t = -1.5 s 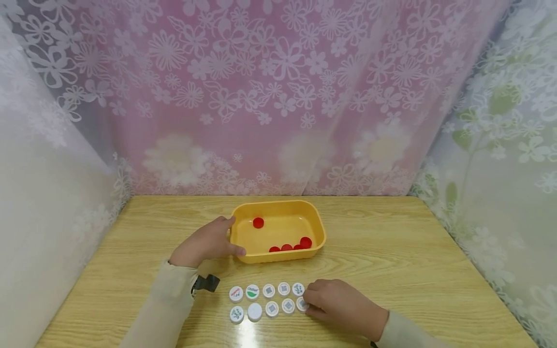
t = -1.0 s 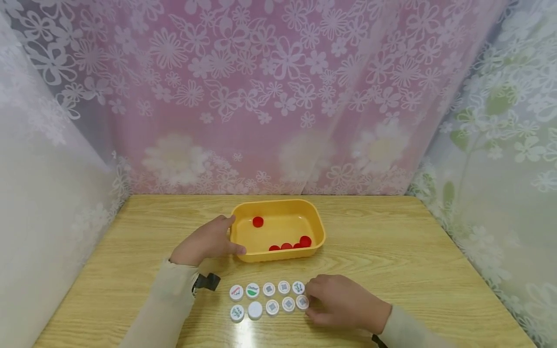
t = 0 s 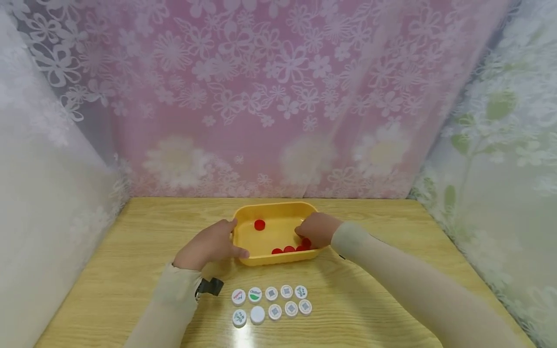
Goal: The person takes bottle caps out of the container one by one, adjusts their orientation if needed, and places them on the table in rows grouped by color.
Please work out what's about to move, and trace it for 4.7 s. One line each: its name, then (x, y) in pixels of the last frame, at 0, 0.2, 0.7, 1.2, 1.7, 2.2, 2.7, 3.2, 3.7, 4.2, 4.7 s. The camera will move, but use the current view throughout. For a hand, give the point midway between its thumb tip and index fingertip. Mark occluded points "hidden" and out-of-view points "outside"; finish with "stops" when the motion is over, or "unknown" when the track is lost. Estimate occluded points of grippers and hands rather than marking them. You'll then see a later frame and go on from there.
red bottle cap: (306, 242) (305, 240) (301, 238) (299, 236) (296, 234) (273, 223) (237, 282) stops
right hand: (313, 242) (311, 244) (307, 241) (305, 241) (300, 238) (274, 227) (243, 284) (237, 273) (243, 277) (250, 270) (293, 212)

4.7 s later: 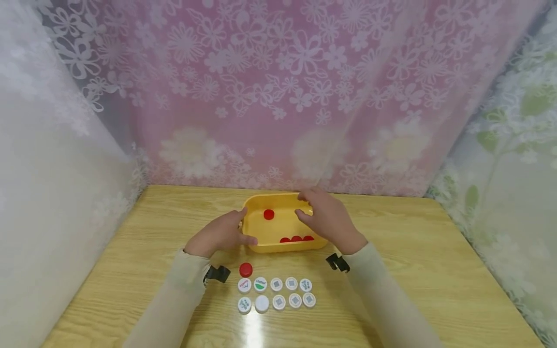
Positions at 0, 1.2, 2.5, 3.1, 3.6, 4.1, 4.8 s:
red bottle cap: (308, 238) hidden hidden hidden (295, 228) (276, 264) (263, 268)
right hand: (302, 207) (313, 235) (311, 232) (310, 229) (297, 234) (281, 270) (269, 271)

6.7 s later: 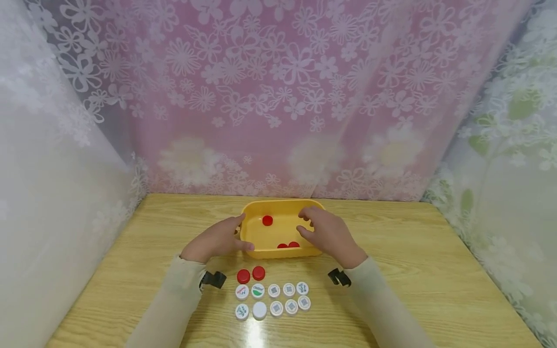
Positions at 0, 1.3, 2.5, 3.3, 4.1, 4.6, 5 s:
red bottle cap: (293, 245) (293, 245) hidden hidden (291, 230) (279, 252) (277, 271)
right hand: (304, 225) (298, 234) (293, 238) (298, 240) (296, 231) (284, 254) (283, 274)

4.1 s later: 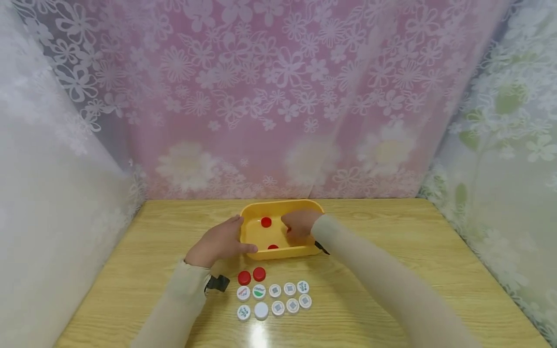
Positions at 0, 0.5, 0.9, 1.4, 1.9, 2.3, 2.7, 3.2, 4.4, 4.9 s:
red bottle cap: (289, 230) (277, 252) (276, 271) (273, 274) stops
right hand: (294, 231) (282, 254) (282, 274) (280, 274) (282, 251) (288, 245) (291, 242) (271, 247) (304, 229) (303, 230)

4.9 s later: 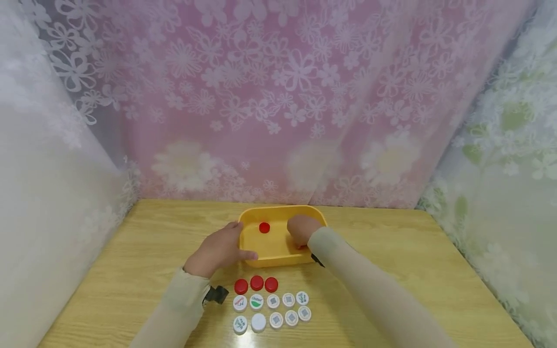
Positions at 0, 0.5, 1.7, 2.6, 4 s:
right hand: (304, 238) (298, 237) (290, 286) (271, 228) unknown

